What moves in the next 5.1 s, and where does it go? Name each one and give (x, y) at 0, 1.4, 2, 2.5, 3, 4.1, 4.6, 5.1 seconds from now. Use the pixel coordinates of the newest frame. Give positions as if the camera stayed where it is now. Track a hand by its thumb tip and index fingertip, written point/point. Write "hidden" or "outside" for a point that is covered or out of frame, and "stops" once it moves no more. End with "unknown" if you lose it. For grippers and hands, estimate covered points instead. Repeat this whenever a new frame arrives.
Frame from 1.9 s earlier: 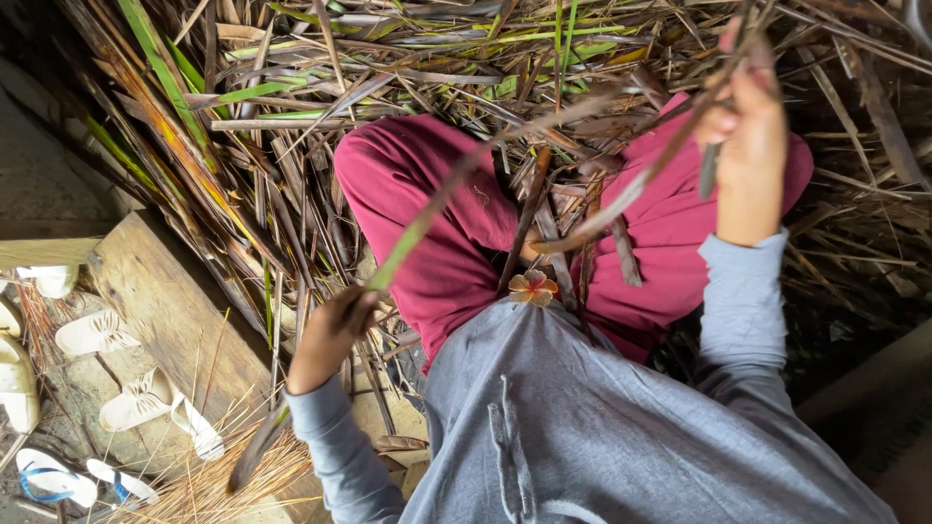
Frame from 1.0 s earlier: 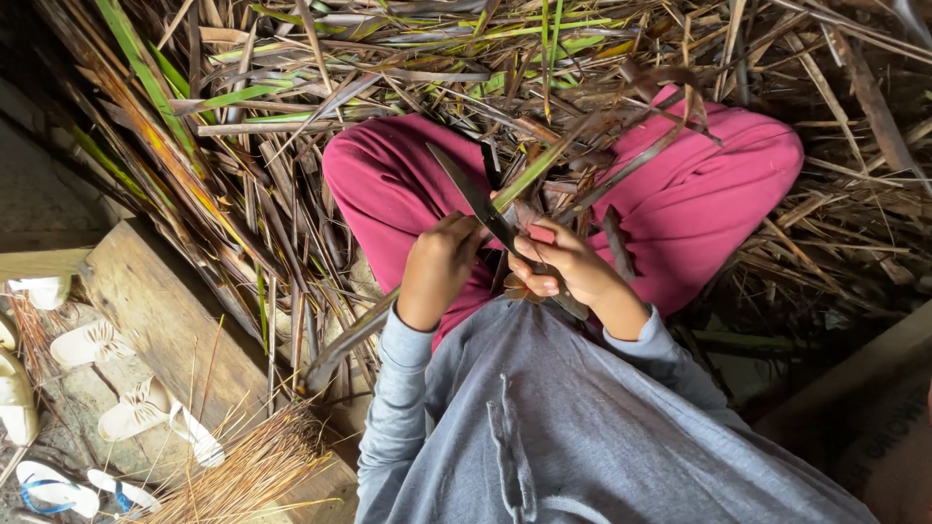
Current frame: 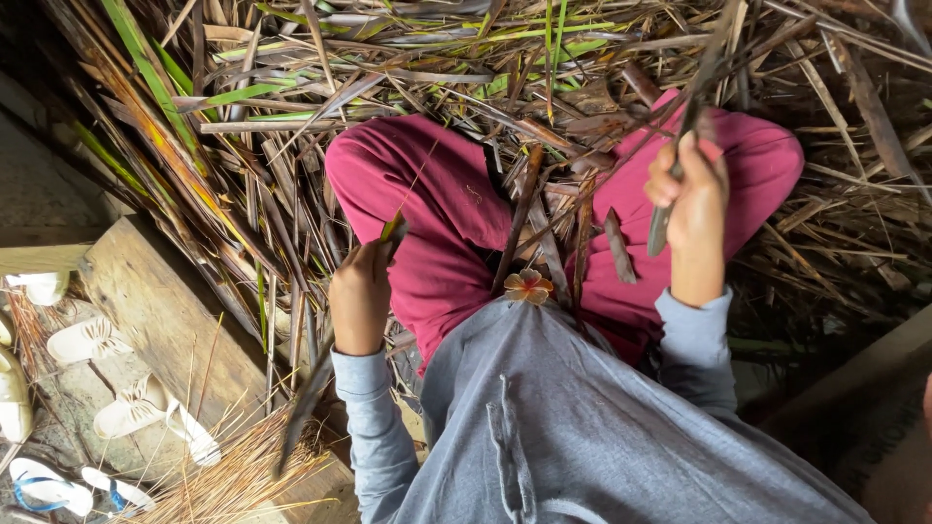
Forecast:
metal knife: (690, 119) (499, 280) (508, 220) (700, 101) (521, 221) (537, 203) (520, 207) (610, 124)
long palm leaflet with thin midrib: (386, 240) (537, 214) (518, 183) (467, 187) (549, 184) (506, 156) (539, 183) (541, 181)
left hand: (388, 250)/(388, 248) (483, 274)/(489, 303) (479, 284)/(475, 316) (428, 295)/(445, 293) (474, 250)/(481, 227) (448, 242)/(448, 235) (467, 238)/(473, 225) (446, 258)/(450, 238)
right hand: (686, 127)/(686, 147) (522, 284)/(525, 305) (525, 234)/(515, 227) (704, 93)/(716, 59) (535, 234)/(535, 245) (550, 219)/(545, 223) (529, 217)/(519, 227) (616, 131)/(621, 144)

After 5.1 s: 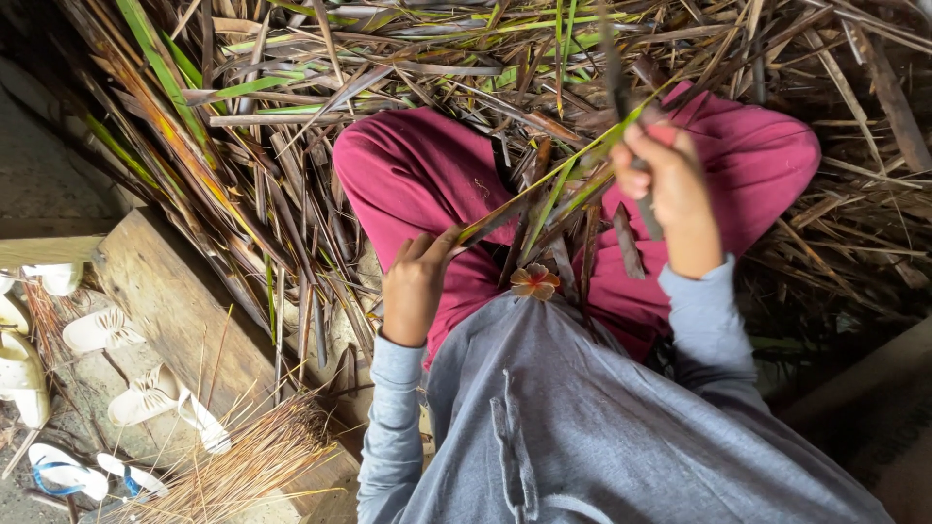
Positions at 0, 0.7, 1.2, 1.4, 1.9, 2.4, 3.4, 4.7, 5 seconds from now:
metal knife: (622, 116) (495, 226) (492, 244) (499, 244) (510, 231) (507, 235) (615, 124) (599, 164) (546, 178)
long palm leaflet with thin midrib: (550, 175) (540, 143) (529, 151) (515, 151) (560, 141) (559, 145) (563, 167) (524, 138) (588, 145)
left hand: (453, 253)/(458, 232) (491, 236)/(489, 233) (481, 239)/(494, 255) (480, 248)/(493, 256) (477, 253)/(482, 229) (474, 244)/(481, 268) (483, 261)/(491, 265) (467, 236)/(473, 234) (495, 247)/(494, 216)
right hand: (628, 123)/(633, 137) (512, 241)/(505, 237) (516, 261)/(491, 243) (524, 258)/(495, 258) (524, 244)/(522, 260) (527, 249)/(532, 267) (619, 124)/(610, 128) (592, 175)/(594, 185) (554, 204)/(543, 185)

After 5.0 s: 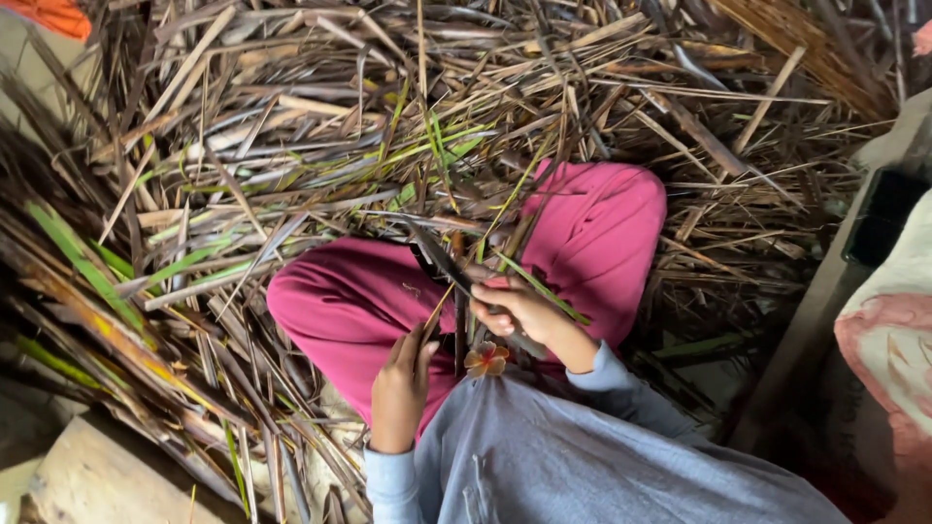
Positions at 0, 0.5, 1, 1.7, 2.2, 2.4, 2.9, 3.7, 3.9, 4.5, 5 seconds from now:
metal knife: (459, 277) (521, 241) (454, 289) (447, 327) (457, 325) (448, 328) (461, 296) (451, 292) (446, 305) (489, 262) (500, 252)
long palm leaflet with thin midrib: (484, 240) (315, 233) (504, 198) (458, 202) (461, 213) (456, 225) (465, 217) (338, 235) (273, 304) (368, 332) (484, 272)
left hand: (435, 348)/(428, 321) (353, 361)/(343, 352) (390, 332)/(421, 339) (435, 339)/(449, 352) (439, 344)/(441, 349) (441, 336)/(466, 349) (447, 342)/(464, 363) (406, 305)/(410, 300) (412, 301)/(409, 302) (433, 351)/(451, 343) (424, 347)/(432, 338)
right hand: (472, 295)/(459, 282) (525, 259)/(526, 272) (471, 303)/(454, 290) (467, 337)/(448, 334) (481, 329)/(501, 347) (466, 332)/(470, 334) (472, 296)/(466, 294) (469, 303)/(473, 325) (464, 326)/(447, 304) (495, 274)/(499, 301) (512, 256)/(514, 269)

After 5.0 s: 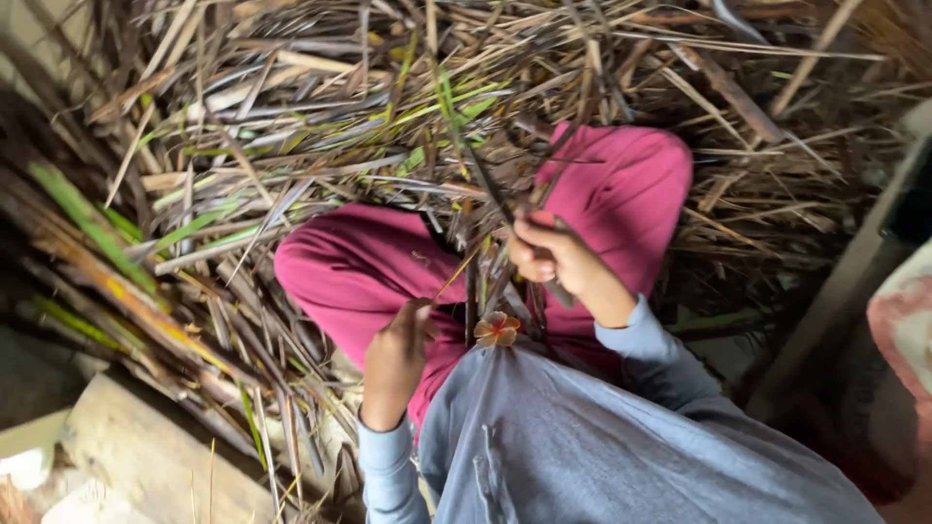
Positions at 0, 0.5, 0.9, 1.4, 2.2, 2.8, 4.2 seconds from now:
metal knife: (505, 215) (456, 267) (488, 190) (546, 104) (498, 179) (501, 194) (559, 177)
long palm leaflet with thin midrib: (488, 236) (470, 230) (470, 229) (435, 232) (483, 203) (429, 229) (423, 222)
left hand: (426, 313)/(434, 304) (438, 305)/(445, 297) (436, 310)/(441, 300) (406, 324)/(408, 303) (439, 303)/(451, 298) (413, 305)/(427, 295) (397, 315)/(402, 289)
right hand: (518, 220)/(519, 233) (475, 281)/(459, 269) (499, 201)/(499, 202) (542, 106)/(541, 110) (507, 195)/(494, 183) (519, 218)/(525, 224) (566, 171)/(575, 206)

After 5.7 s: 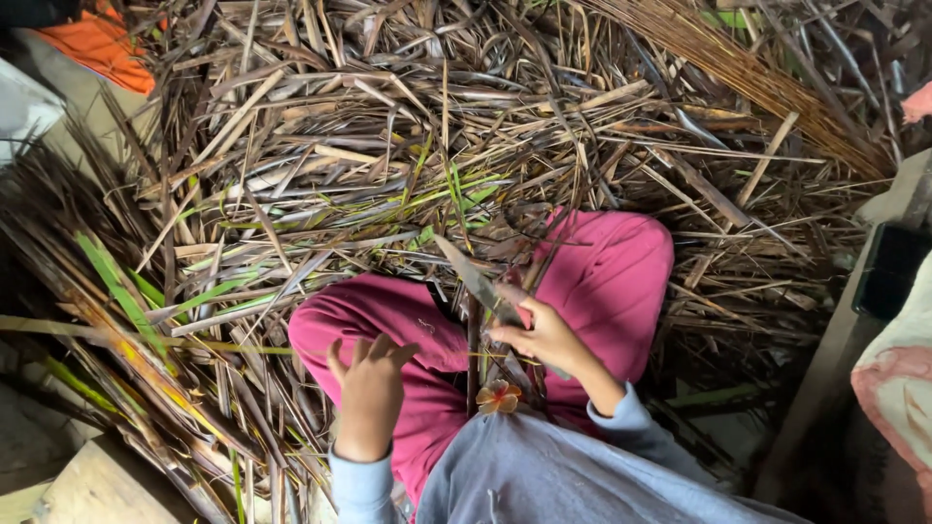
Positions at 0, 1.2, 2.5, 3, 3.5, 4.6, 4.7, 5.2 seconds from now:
metal knife: (492, 298) (496, 299) (489, 311) (466, 329) (519, 240) (518, 246) (515, 255) (465, 338)
long palm leaflet with thin midrib: (277, 349) (382, 226) (387, 245) (511, 234) (511, 256) (512, 258) (517, 257) (485, 313)
left hand: (393, 361)/(422, 351) (417, 340)/(410, 320) (404, 357)/(412, 347) (451, 356)/(466, 357) (446, 358)/(459, 352) (417, 387)/(430, 382) (426, 378)/(433, 372) (447, 368)/(448, 381)
right hand: (491, 337)/(490, 283) (487, 336)/(496, 287) (491, 312)/(489, 331) (485, 343)/(469, 340) (528, 251)/(533, 260) (528, 254)/(536, 263) (529, 271)/(536, 277) (480, 351)/(485, 356)

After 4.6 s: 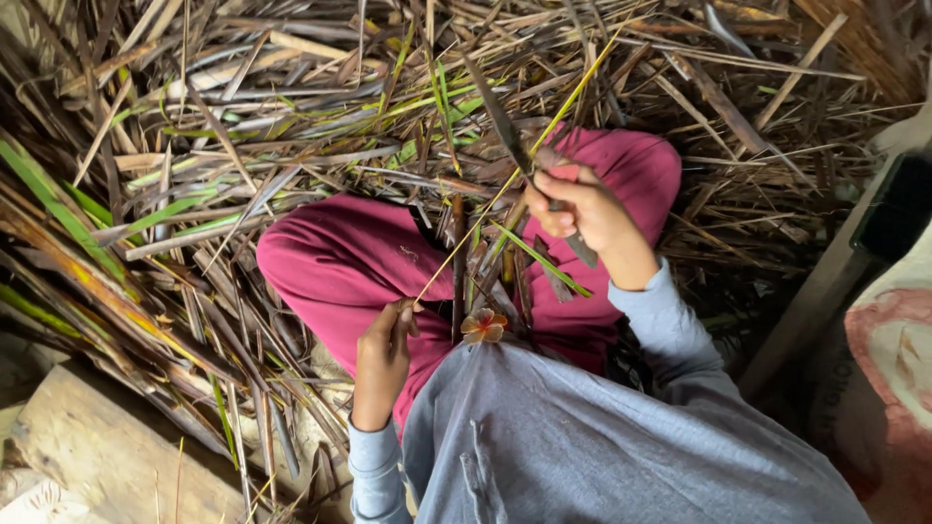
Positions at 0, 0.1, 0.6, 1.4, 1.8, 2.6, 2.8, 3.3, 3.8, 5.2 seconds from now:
metal knife: (523, 160) (518, 171) (459, 265) (596, 119) (437, 280) (447, 277) (474, 246) (529, 185) (476, 246) (560, 180)
long palm leaflet with thin midrib: (514, 175) (519, 174) (481, 236) (437, 244) (468, 181) (505, 194) (504, 185) (502, 195) (497, 201) (514, 216)
left hand: (406, 314)/(420, 309) (415, 305)/(422, 299) (438, 296)/(440, 309) (373, 334)/(379, 346) (430, 286)/(446, 298) (436, 296)/(445, 298) (436, 305)/(446, 303) (411, 315)/(422, 314) (412, 315)/(423, 313) (419, 325)/(425, 313)
right hand: (533, 170)/(542, 182) (533, 191)/(540, 198) (475, 279)/(480, 284) (596, 122)/(600, 141) (457, 296)/(437, 282) (472, 293)/(448, 275) (492, 259)/(470, 247) (536, 193)/(534, 197) (491, 258)/(464, 234) (566, 199)/(546, 165)

